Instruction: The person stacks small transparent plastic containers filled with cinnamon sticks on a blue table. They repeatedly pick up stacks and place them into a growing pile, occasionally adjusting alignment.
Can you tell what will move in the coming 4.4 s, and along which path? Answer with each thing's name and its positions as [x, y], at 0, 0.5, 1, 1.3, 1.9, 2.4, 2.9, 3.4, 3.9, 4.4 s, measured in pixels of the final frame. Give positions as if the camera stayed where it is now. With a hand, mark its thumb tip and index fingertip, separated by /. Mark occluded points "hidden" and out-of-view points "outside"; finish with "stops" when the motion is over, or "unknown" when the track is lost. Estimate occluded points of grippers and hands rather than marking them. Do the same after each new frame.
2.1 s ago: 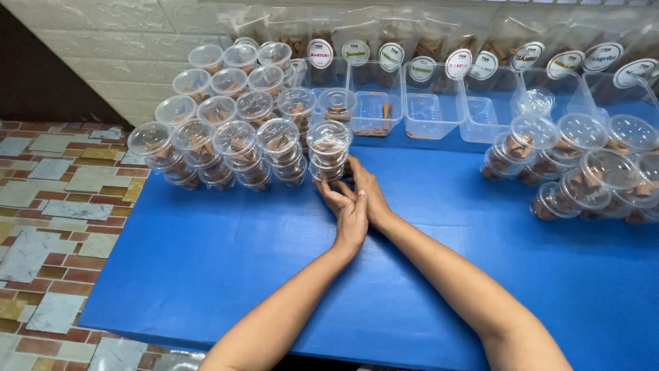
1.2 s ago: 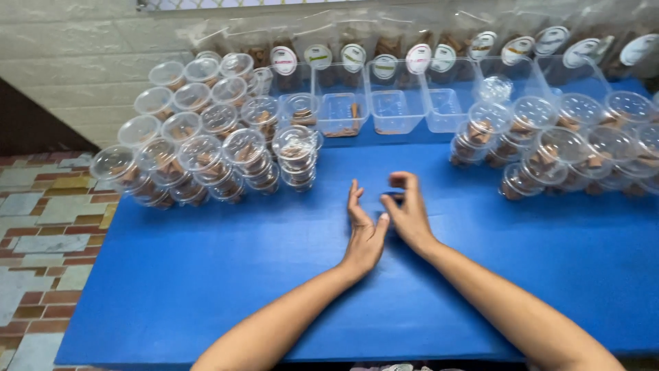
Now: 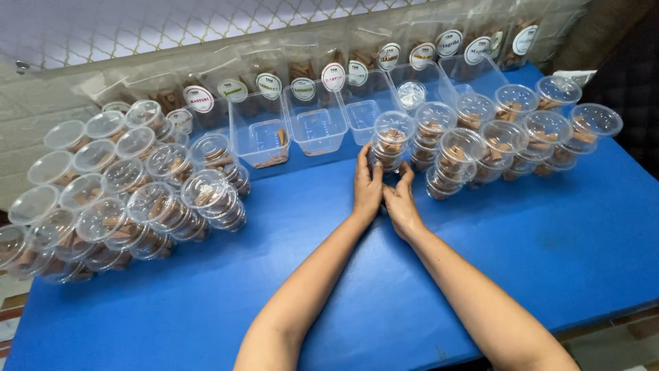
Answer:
stack of clear lidded cups with cinnamon: [390, 142] [353, 156] [283, 166] [267, 164] [260, 161] stops
stack of clear lidded cups with cinnamon: [453, 163] [453, 163] [453, 163] [453, 163] [453, 163] [453, 163] [453, 163] [453, 163] [453, 163] [394, 180]
left hand: [378, 163]/[370, 141] [351, 184]/[335, 164] [296, 196]/[272, 182] [285, 194]/[258, 187] [286, 191]/[262, 186] [285, 191]/[264, 186] [310, 204]/[292, 200] [427, 212]/[409, 187] [434, 203]/[427, 168] [392, 227]/[371, 191]
right hand: [381, 184]/[404, 163] [360, 195]/[371, 168] [295, 200]/[301, 173] [285, 198]/[291, 169] [281, 201]/[283, 166] [285, 207]/[280, 167] [303, 209]/[302, 175] [437, 219]/[460, 207] [441, 198]/[464, 179] [392, 214]/[407, 186]

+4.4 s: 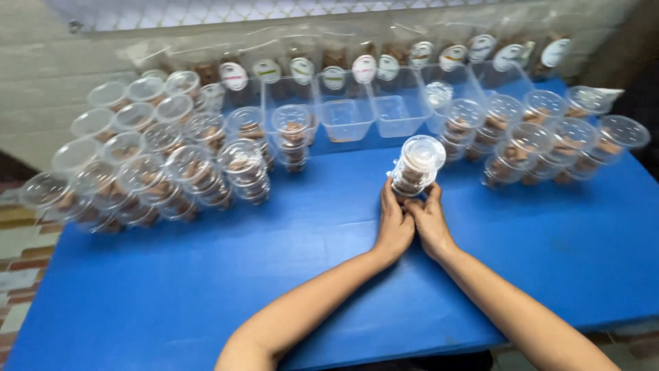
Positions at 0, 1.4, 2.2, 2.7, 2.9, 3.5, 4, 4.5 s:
stack of clear lidded cups with cinnamon: [416, 167] [288, 166] stops
stack of clear lidded cups with cinnamon: [459, 128] [459, 128] [459, 128] [459, 128] [459, 128] [455, 129] [420, 132] [375, 142]
left hand: [408, 213]/[392, 176] [327, 206]/[283, 191] [346, 227]/[323, 208] [399, 170]/[397, 154] [415, 155]/[421, 140] [428, 146]/[437, 131] [402, 161]/[401, 143] [372, 177]/[359, 157]
right hand: [408, 202]/[425, 177] [305, 201]/[302, 168] [339, 187]/[342, 166] [424, 162]/[459, 151] [433, 163]/[470, 155] [427, 154]/[469, 148] [400, 165]/[431, 143] [371, 177]/[386, 145]

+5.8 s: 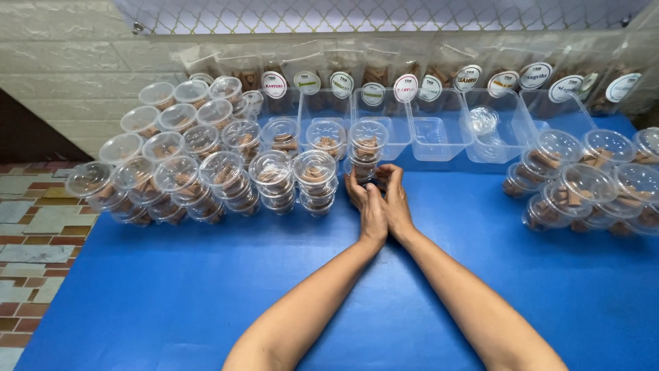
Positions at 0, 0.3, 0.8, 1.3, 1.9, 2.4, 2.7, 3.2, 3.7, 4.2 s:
right hand: [370, 185]/[383, 167] [368, 185]/[379, 168] [369, 186]/[376, 167] [370, 185]/[376, 166] [370, 185]/[375, 164] [369, 185]/[374, 162] [369, 184]/[373, 160] [368, 184]/[371, 161] [371, 185]/[373, 165] [375, 186]/[382, 162]

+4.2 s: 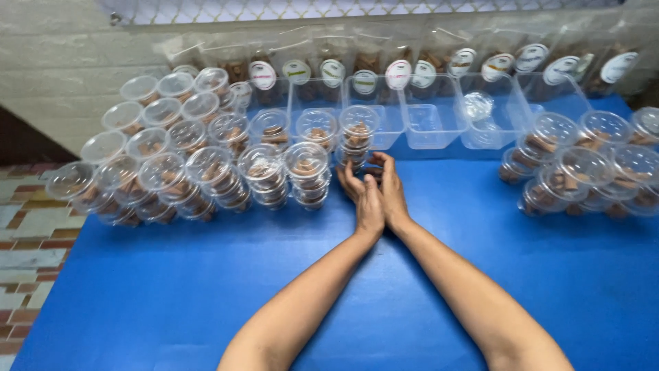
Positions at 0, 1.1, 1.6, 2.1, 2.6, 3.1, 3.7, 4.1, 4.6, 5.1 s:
stack of clear lidded cups with cinnamon: [565, 181] [565, 181] [565, 181] [566, 183] [547, 184] [486, 179] [417, 165] [399, 149] [397, 139] [397, 139]
left hand: [365, 176]/[349, 161] [506, 222]/[505, 195] [504, 214]/[500, 185] [530, 223]/[528, 181] [512, 223]/[510, 183] [464, 218]/[455, 181] [415, 213]/[391, 176] [401, 197]/[374, 163] stops
right hand: [369, 177]/[375, 152] [415, 182]/[414, 172] [522, 239]/[527, 249] [541, 221]/[559, 213] [522, 218]/[537, 208] [474, 212]/[478, 198] [416, 194]/[417, 180] [399, 176]/[398, 166] [393, 169]/[394, 160] [395, 168]/[397, 160]

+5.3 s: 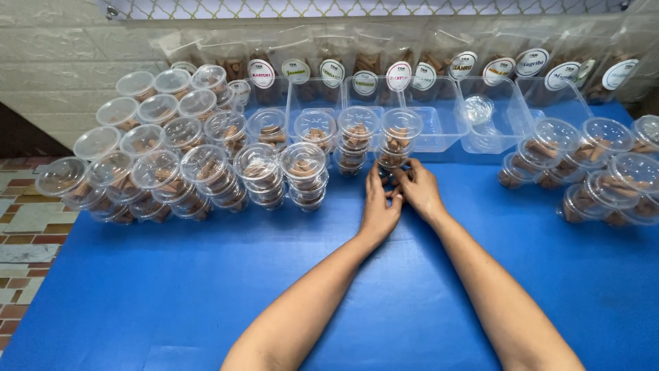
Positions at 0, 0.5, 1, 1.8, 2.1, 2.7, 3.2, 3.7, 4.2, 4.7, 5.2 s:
stack of clear lidded cups with cinnamon: [540, 151] [540, 151] [540, 151] [540, 151] [536, 151] [532, 150] [482, 147] [447, 145] [440, 148] [431, 169] [404, 181]
left hand: [400, 196]/[375, 161] [399, 197]/[376, 162] [406, 201]/[388, 180] [407, 205]/[396, 180] [406, 207]/[403, 185] [407, 208]/[409, 186] [410, 210]/[413, 187] [410, 211]/[412, 186] [407, 209]/[408, 182] [404, 216]/[401, 182] [396, 217]/[381, 184]
right hand: [394, 171]/[396, 162] [397, 170]/[399, 162] [410, 172]/[414, 156] [504, 162]/[561, 169] [503, 163]/[559, 171] [497, 164]/[545, 163] [453, 167]/[496, 156] [423, 168]/[464, 152] [419, 173]/[456, 154] [421, 200]/[429, 168] [402, 214]/[401, 175]

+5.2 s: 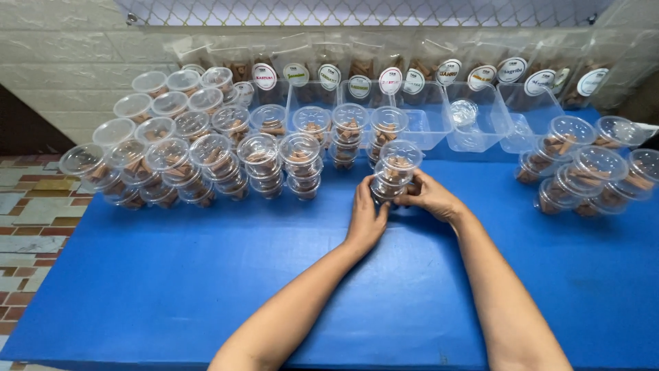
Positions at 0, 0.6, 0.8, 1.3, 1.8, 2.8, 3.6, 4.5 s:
stack of clear lidded cups with cinnamon: [393, 171] [357, 169] [353, 167] [350, 167] [347, 165] stops
left hand: [387, 205]/[373, 174] [379, 210]/[335, 185] [381, 212]/[335, 189] [384, 215]/[337, 191] [382, 212]/[338, 188] [383, 208]/[357, 191] [390, 209]/[364, 196] [395, 216]/[356, 195]
right hand: [392, 203]/[392, 168] [367, 199]/[364, 172] [367, 198]/[364, 175] [366, 199]/[359, 181] [358, 199]/[352, 178] [354, 197]/[349, 175] [359, 197]/[354, 177] [363, 193]/[355, 177]

